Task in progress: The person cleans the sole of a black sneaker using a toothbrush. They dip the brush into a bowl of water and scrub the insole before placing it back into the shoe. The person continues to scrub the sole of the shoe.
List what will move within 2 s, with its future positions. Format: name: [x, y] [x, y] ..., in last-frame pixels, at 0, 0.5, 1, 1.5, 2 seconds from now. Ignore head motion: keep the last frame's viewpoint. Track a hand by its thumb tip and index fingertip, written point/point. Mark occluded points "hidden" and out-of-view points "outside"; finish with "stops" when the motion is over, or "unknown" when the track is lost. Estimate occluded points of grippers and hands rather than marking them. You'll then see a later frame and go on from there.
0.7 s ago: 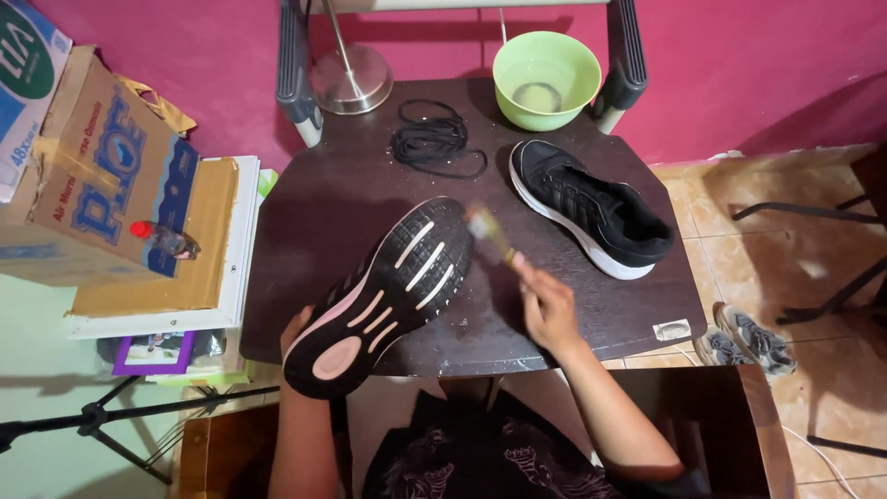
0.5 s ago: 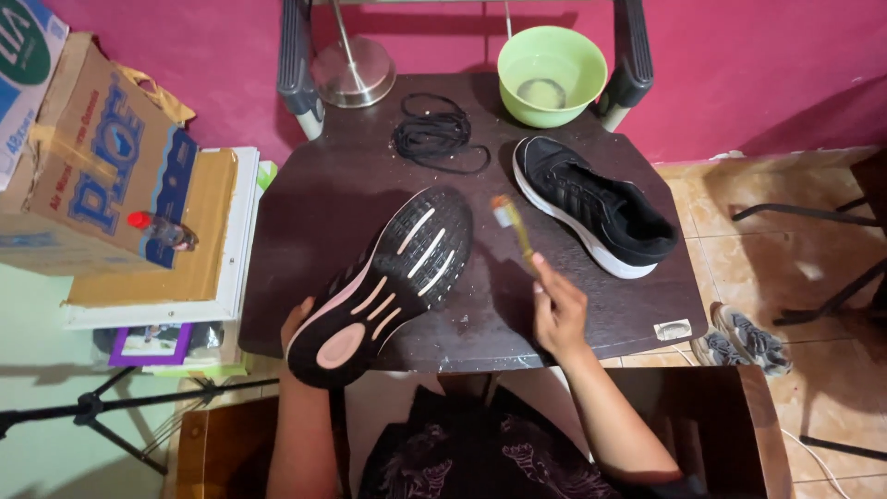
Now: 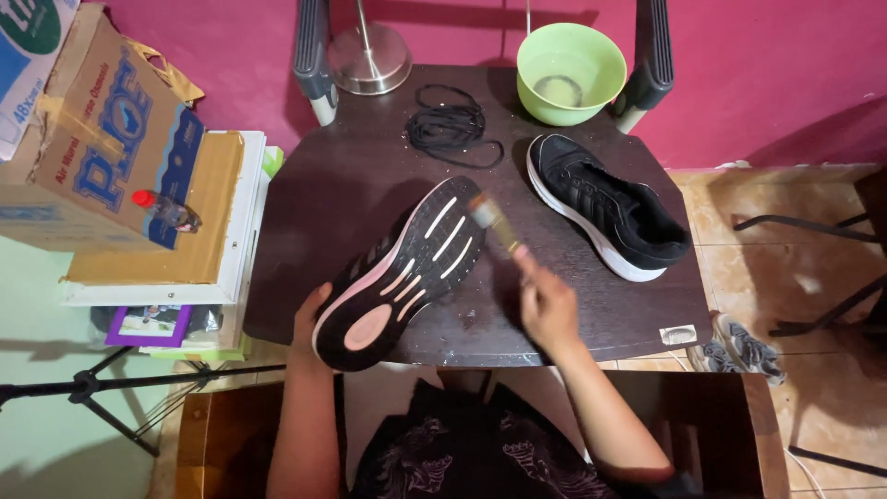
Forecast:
black sneaker with pink and white sole markings: [399, 274] [410, 272] [414, 266] [403, 256] [391, 247]
yellowish toothbrush: [504, 234] [545, 215] [419, 350] [415, 344] [395, 344]
left hand: [327, 281]/[361, 281] [334, 280]/[355, 284] [346, 274]/[365, 281] [335, 276]/[360, 275] [322, 270]/[352, 264]
right hand: [533, 281]/[518, 256] [569, 261]/[555, 232] [466, 371]/[435, 358] [462, 374]/[436, 359] [445, 384]/[420, 374]

